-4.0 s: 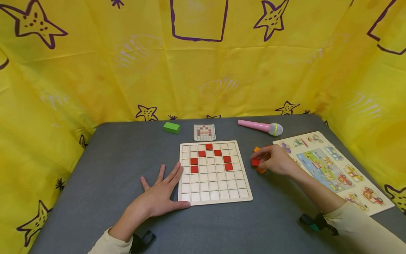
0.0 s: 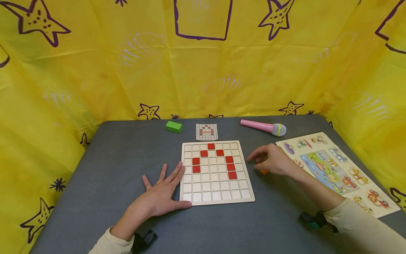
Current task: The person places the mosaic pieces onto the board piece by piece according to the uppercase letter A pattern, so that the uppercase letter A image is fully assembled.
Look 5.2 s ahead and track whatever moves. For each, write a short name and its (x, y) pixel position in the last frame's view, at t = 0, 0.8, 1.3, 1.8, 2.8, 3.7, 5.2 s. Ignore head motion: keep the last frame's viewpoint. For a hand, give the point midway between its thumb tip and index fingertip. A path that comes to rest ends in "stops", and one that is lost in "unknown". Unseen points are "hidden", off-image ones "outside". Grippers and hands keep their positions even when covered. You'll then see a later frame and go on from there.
red square mosaic tile: (273, 149) (273, 149) (272, 149) (273, 149) (271, 149) (259, 150) (223, 168)
right hand: (251, 165) (268, 154) (271, 152) (272, 151) (269, 149) (256, 151) (219, 171)

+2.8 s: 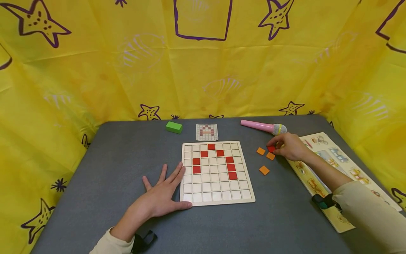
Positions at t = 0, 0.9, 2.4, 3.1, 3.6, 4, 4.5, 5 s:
red square mosaic tile: (271, 149) (259, 150) (223, 168) (206, 175) (200, 177) stops
right hand: (269, 150) (256, 151) (219, 171) (204, 178) (198, 180) (195, 181) stops

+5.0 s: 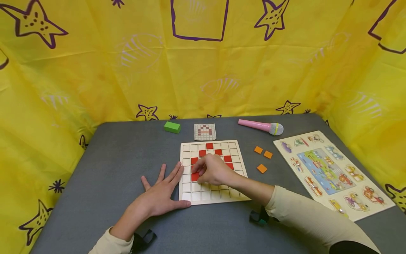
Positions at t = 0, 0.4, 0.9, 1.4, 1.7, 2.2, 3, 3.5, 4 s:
right hand: (193, 180) (194, 180) (204, 177) (222, 171) (233, 169) (251, 167) (259, 170) (258, 170) (254, 168)

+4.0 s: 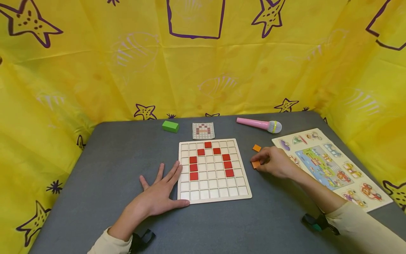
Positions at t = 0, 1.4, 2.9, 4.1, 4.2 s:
orange square mosaic tile: (256, 164) (230, 164) (205, 167) stops
right hand: (252, 166) (226, 167) (203, 170) (200, 170) (200, 170)

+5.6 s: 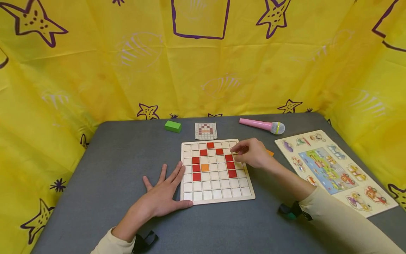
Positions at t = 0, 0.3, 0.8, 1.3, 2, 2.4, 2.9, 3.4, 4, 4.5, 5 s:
orange square mosaic tile: (259, 149) (259, 149) (259, 149) (259, 149) (258, 149) (256, 150) (250, 151) (245, 152) (236, 156) (229, 160) (222, 162)
right hand: (232, 156) (241, 153) (253, 149) (257, 149) (257, 150) (254, 150) (248, 152) (242, 154) (233, 158) (227, 161) (220, 165)

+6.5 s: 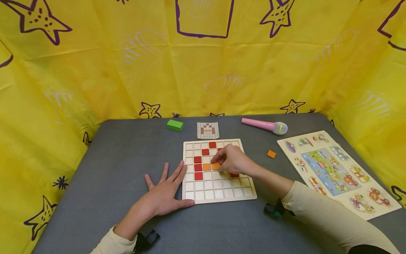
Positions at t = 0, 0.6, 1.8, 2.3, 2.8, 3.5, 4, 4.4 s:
right hand: (214, 170) (214, 169) (228, 161) (241, 157) (256, 154) (269, 153) stops

